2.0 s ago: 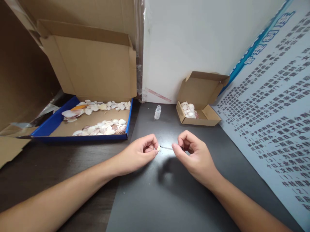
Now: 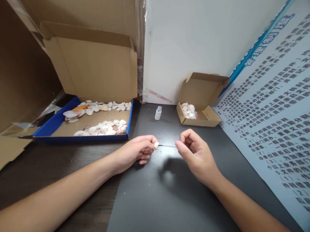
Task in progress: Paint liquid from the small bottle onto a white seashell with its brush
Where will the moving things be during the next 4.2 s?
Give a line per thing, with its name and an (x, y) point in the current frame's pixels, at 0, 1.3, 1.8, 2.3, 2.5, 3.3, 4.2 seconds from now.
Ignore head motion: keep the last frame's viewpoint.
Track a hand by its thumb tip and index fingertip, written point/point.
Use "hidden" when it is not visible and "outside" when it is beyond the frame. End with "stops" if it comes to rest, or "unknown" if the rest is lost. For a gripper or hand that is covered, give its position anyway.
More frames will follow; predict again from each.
left hand: (158, 146)/(154, 148) (159, 143)/(153, 145) (160, 141)/(153, 145) (160, 140)/(155, 144) (160, 141)/(156, 143) (161, 142)/(155, 143) (162, 143)/(154, 145)

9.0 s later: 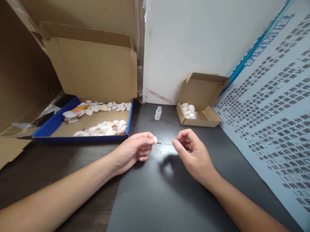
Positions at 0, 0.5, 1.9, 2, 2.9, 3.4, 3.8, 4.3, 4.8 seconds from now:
small white seashell: (155, 140) (156, 139) (156, 139) (156, 139) (156, 142) (156, 143) (156, 145) stops
left hand: (157, 140)/(152, 143) (157, 140)/(153, 143) (156, 140)/(153, 143) (156, 141)/(153, 143) (156, 145)/(154, 145) (158, 146)/(155, 146) (159, 146)/(155, 146) stops

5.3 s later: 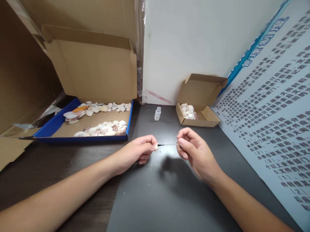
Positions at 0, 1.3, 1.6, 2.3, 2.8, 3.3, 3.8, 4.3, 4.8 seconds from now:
small white seashell: (156, 146) (156, 144) (156, 145) (156, 146) (156, 145) (156, 145) (155, 144) (154, 141) (154, 140)
left hand: (159, 148)/(154, 149) (157, 147)/(153, 147) (157, 147)/(153, 146) (159, 147)/(154, 148) (159, 147)/(154, 149) (159, 148)/(154, 149) (156, 146)/(153, 147) (155, 142)/(151, 144) (156, 141)/(150, 144)

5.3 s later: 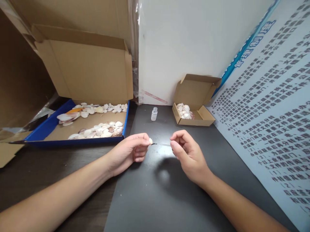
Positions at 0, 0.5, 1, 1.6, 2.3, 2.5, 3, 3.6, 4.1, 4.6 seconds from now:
small white seashell: (150, 141) (150, 144) (150, 145) (151, 146) stops
left hand: (152, 142)/(146, 146) (152, 145)/(146, 147) (152, 146)/(147, 147) (152, 147)/(147, 148) (154, 148)/(148, 148) stops

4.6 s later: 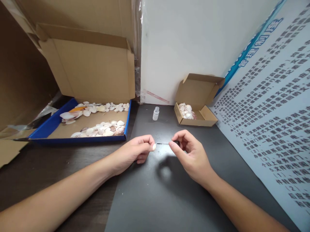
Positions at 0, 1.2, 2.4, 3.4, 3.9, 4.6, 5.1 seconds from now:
left hand: (156, 149)/(151, 149) (161, 147)/(154, 148) (160, 148)/(154, 149) (159, 149)/(153, 149) (160, 148)/(153, 148) (162, 146)/(153, 148) (160, 148)/(153, 148)

